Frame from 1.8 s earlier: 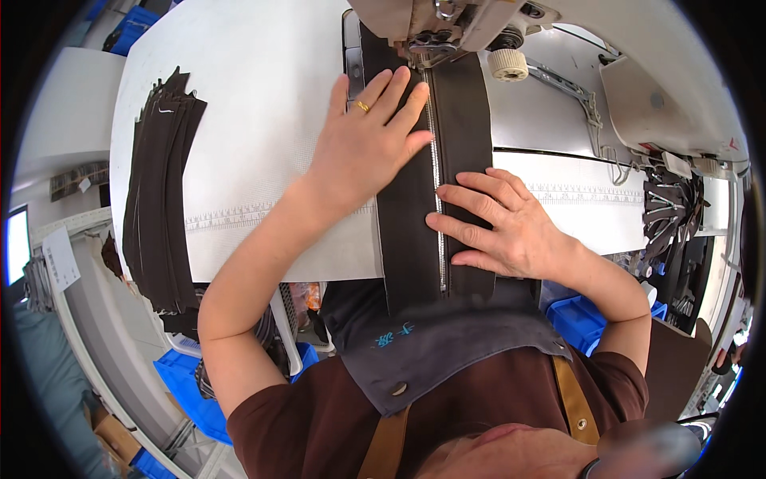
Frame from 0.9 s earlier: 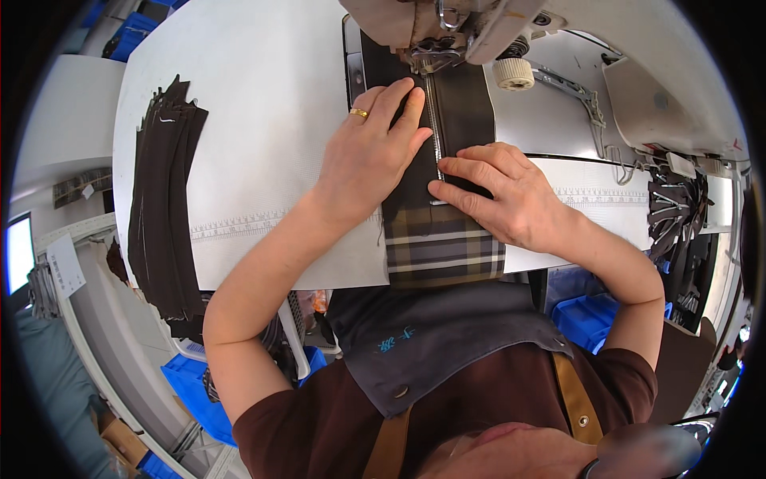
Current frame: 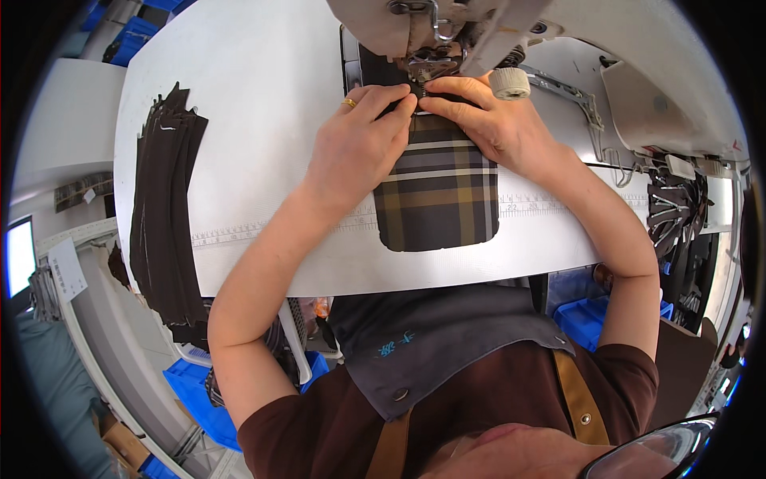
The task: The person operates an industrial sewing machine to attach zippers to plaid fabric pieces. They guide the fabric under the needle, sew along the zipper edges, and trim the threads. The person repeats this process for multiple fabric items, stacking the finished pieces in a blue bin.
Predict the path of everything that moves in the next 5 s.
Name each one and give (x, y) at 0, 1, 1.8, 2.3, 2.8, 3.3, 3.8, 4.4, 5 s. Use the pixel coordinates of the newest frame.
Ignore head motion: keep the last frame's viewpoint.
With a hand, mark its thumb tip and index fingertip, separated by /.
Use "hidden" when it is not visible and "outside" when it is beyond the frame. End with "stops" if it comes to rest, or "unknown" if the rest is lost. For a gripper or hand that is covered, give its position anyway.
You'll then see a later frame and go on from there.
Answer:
dark zipper panel with plaid ends: (433, 134) (427, 134) (426, 135) (426, 133) (414, 125) (418, 129) (420, 127) (415, 121) (414, 116)
left hand: (402, 121)/(415, 98) (396, 86)/(399, 81) (409, 101)/(408, 87) (403, 105)/(414, 89) (404, 85)/(405, 81) (405, 88)/(405, 84) (394, 107)/(409, 93) (386, 97)/(411, 87) (385, 94)/(407, 84)
right hand: (460, 124)/(429, 100) (446, 109)/(433, 99) (466, 116)/(453, 100) (474, 162)/(458, 136) (435, 173)/(417, 152) (453, 179)/(440, 164) (451, 123)/(435, 98) (459, 115)/(429, 90) (457, 106)/(422, 85)

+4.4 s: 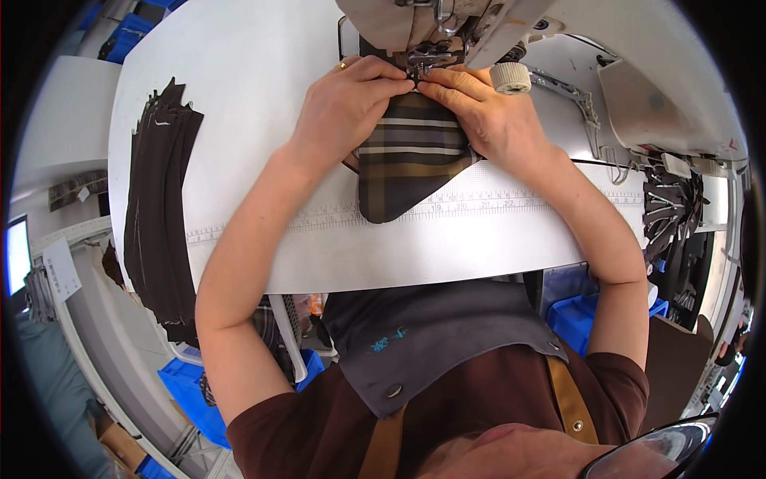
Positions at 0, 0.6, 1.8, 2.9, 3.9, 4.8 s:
dark zipper panel with plaid ends: (412, 117) (411, 112) (424, 104) (326, 212) (224, 428) hidden
metal thread snips: (555, 85) (555, 85) (552, 66) (451, 183) (548, 81) (562, 65)
left hand: (383, 93)/(408, 83) (381, 90)/(403, 80) (375, 91)/(385, 77) (365, 293)/(363, 293) (165, 423)/(160, 413) (234, 299)/(234, 297)
right hand: (456, 112)/(426, 86) (453, 102)/(419, 81) (570, 77)/(565, 59) (465, 179)/(466, 166) (563, 85)/(548, 64) (574, 73)/(569, 55)

